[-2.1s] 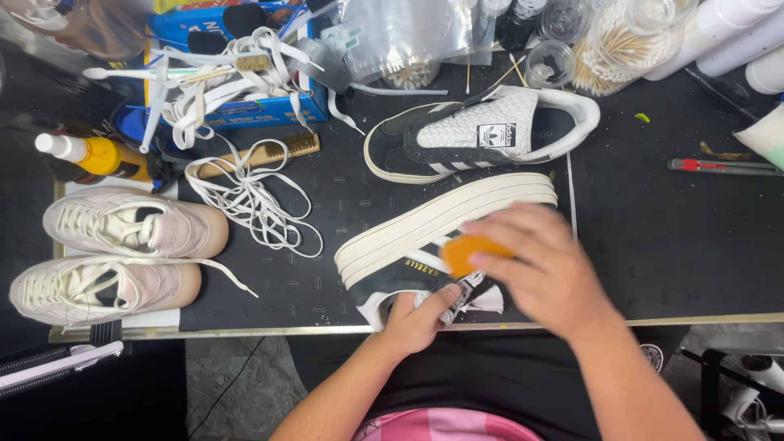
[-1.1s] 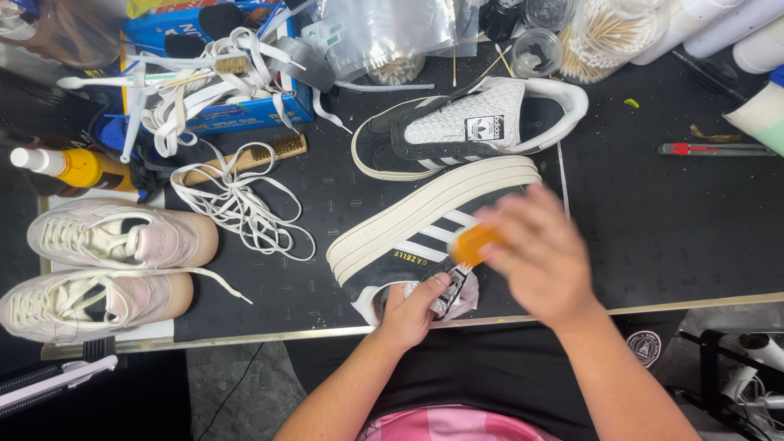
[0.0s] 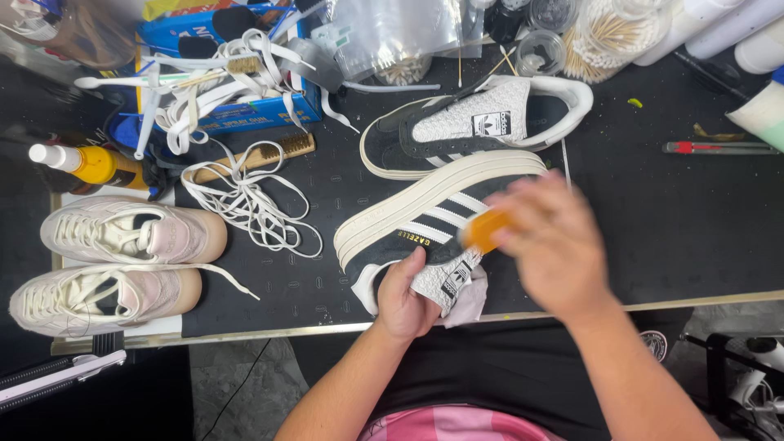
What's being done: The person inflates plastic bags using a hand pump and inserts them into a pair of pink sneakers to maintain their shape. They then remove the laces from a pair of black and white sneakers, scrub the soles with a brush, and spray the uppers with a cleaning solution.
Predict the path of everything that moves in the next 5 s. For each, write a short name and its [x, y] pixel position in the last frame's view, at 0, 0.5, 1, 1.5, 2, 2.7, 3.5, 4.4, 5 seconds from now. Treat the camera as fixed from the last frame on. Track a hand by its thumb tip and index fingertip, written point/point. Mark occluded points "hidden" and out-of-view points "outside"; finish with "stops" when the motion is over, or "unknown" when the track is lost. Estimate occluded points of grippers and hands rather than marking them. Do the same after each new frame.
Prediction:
black and white Adidas sneaker: [435, 230] [439, 226] [447, 221] [427, 239] [440, 245] [426, 227] [423, 233] stops
orange scrub brush: [490, 229] [426, 278] [389, 294] [455, 245] [493, 224] [482, 157] [500, 179] stops
left hand: [416, 253]/[451, 239] [470, 280]/[480, 264] [471, 291]/[476, 269] [461, 281]/[474, 269] [471, 284]/[481, 271] [410, 285]/[419, 283] [324, 235]/[316, 235] [303, 227]/[306, 229] [325, 226]/[318, 218]
right hand: [518, 220]/[509, 225] [461, 291]/[444, 277] [433, 302]/[409, 289] [482, 260]/[461, 252] [486, 239]/[489, 230] [475, 179]/[482, 163] [482, 199]/[503, 182] stops

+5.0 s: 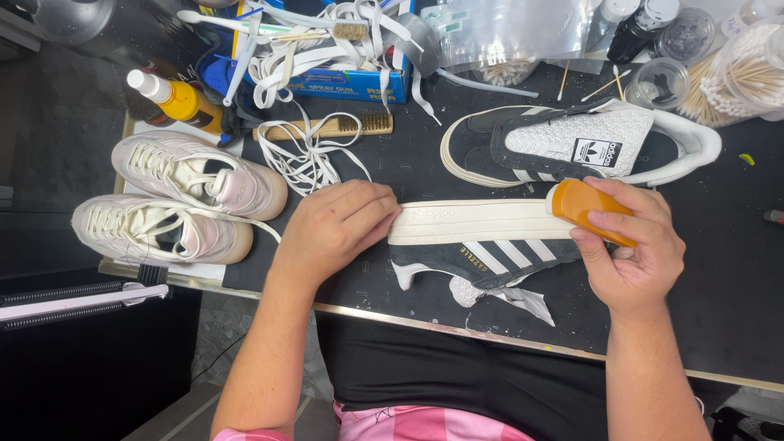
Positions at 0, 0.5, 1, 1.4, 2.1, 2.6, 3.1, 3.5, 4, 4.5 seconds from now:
black and white Adidas sneaker: [492, 245] [493, 247] [493, 247] [494, 247] [501, 242] [491, 242] [480, 231] [470, 228] [474, 220] [462, 253]
orange scrub brush: [593, 209] [597, 210] [595, 210] [598, 211] [607, 199] [613, 196] [592, 219] [602, 221] [485, 242] [688, 265]
left hand: [393, 215]/[391, 205] [371, 212]/[367, 204] [390, 212]/[388, 205] [370, 217]/[365, 211] [471, 214]/[468, 191] [406, 256]/[434, 198] [401, 289]/[415, 188] [397, 245]/[393, 195] [405, 227]/[401, 203] [392, 256]/[401, 208]
right hand: [565, 225]/[598, 215] [569, 227]/[603, 214] [566, 226]/[600, 214] [568, 227]/[602, 213] [590, 221]/[621, 201] [609, 221]/[633, 200] [580, 240]/[606, 225] [584, 242]/[614, 229] [511, 265]/[495, 254] [693, 287]/[720, 266]

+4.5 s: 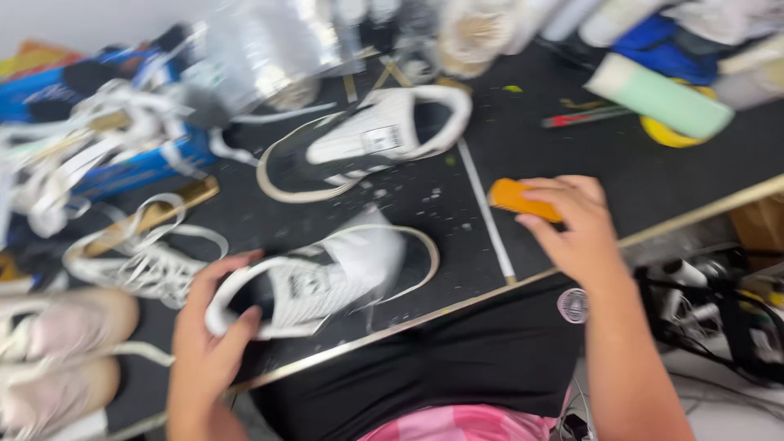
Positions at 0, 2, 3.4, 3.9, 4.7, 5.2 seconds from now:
black and white Adidas sneaker: [325, 279] [380, 247] [369, 250] stops
orange scrub brush: [529, 200] [544, 206] stops
white spray bottle with purple label: hidden [729, 332] [478, 349] [484, 323] [489, 318] [492, 316]
left hand: [256, 313]/[245, 264] [337, 256]/[320, 262] [377, 281]/[366, 241] [359, 265]/[352, 233] [359, 271]/[351, 241] [364, 280]/[356, 246]
right hand: [523, 221]/[530, 197] [765, 293]/[774, 262] [450, 318]/[441, 287] [443, 291]/[430, 264] [448, 287]/[439, 264] [446, 281]/[438, 260]

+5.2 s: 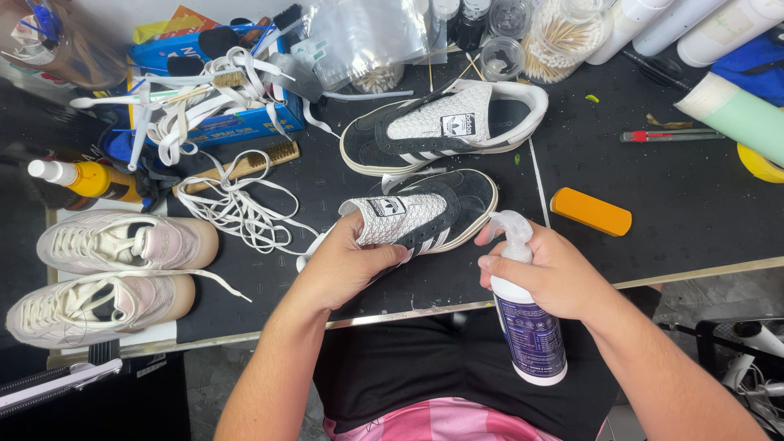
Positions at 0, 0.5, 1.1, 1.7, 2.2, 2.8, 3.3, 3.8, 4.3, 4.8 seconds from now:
black and white Adidas sneaker: [409, 220] [409, 222] [411, 220] [411, 218] [410, 219] [406, 218] [411, 233] stops
white spray bottle with purple label: [527, 306] [530, 305] [508, 319] [504, 322] [515, 308] [543, 288] [559, 290] [560, 284] [561, 290] [558, 305]
left hand: [405, 252]/[401, 221] [408, 257]/[406, 226] [401, 244]/[399, 214] [399, 240]/[394, 210] [401, 241]/[396, 209] [402, 247]/[404, 218] [419, 272]/[420, 239] [432, 277]/[427, 235] stops
right hand: [484, 265]/[478, 246] [490, 262]/[486, 242] [463, 289]/[462, 265] [460, 293]/[459, 271] [474, 274]/[476, 255] [497, 252]/[494, 232] [500, 252]/[499, 235] [503, 244]/[501, 227] [508, 250]/[507, 235] [507, 266]/[507, 250]

